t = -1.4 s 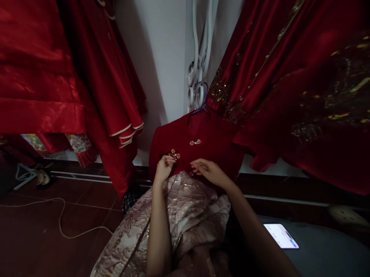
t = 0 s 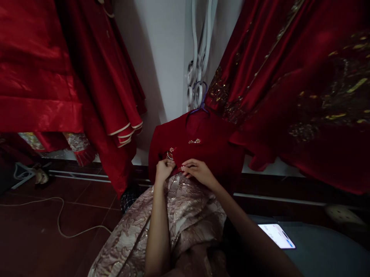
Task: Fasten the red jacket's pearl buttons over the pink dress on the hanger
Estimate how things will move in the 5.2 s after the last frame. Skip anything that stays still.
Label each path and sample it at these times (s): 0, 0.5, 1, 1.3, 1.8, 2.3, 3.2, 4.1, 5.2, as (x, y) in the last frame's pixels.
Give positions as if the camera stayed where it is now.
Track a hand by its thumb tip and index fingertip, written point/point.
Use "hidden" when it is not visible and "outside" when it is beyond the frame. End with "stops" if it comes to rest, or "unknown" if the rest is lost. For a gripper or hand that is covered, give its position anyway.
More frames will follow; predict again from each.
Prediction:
left hand: (174, 166)/(175, 164) (172, 163)/(174, 163) (176, 166)/(174, 164) (174, 167)/(174, 165) (177, 169)/(176, 167) (178, 165)/(176, 164) (183, 173)/(181, 172) (175, 155)/(177, 154) (199, 145)/(198, 143)
right hand: (183, 168)/(183, 165) (178, 163)/(177, 160) (178, 164)/(175, 161) (178, 165)/(175, 161) (182, 174)/(181, 164) (181, 172)/(182, 163) (182, 176)/(184, 166) (203, 171)/(199, 166) (210, 191)/(209, 185)

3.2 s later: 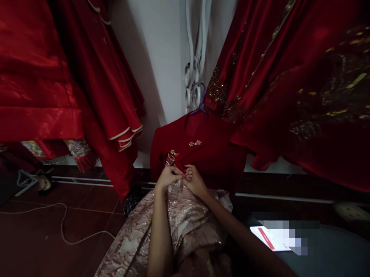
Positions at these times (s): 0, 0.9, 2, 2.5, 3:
red jacket with pearl buttons: (197, 150) (197, 150) (199, 150) (198, 148) (199, 139)
left hand: (184, 175)/(182, 175) (176, 157)/(177, 157) (200, 146)/(198, 144) (195, 144)/(197, 143) (180, 137)/(177, 126)
right hand: (184, 178)/(185, 168) (204, 172)/(200, 168) (212, 193)/(211, 186) (199, 150)/(197, 140) (199, 130)/(215, 124)

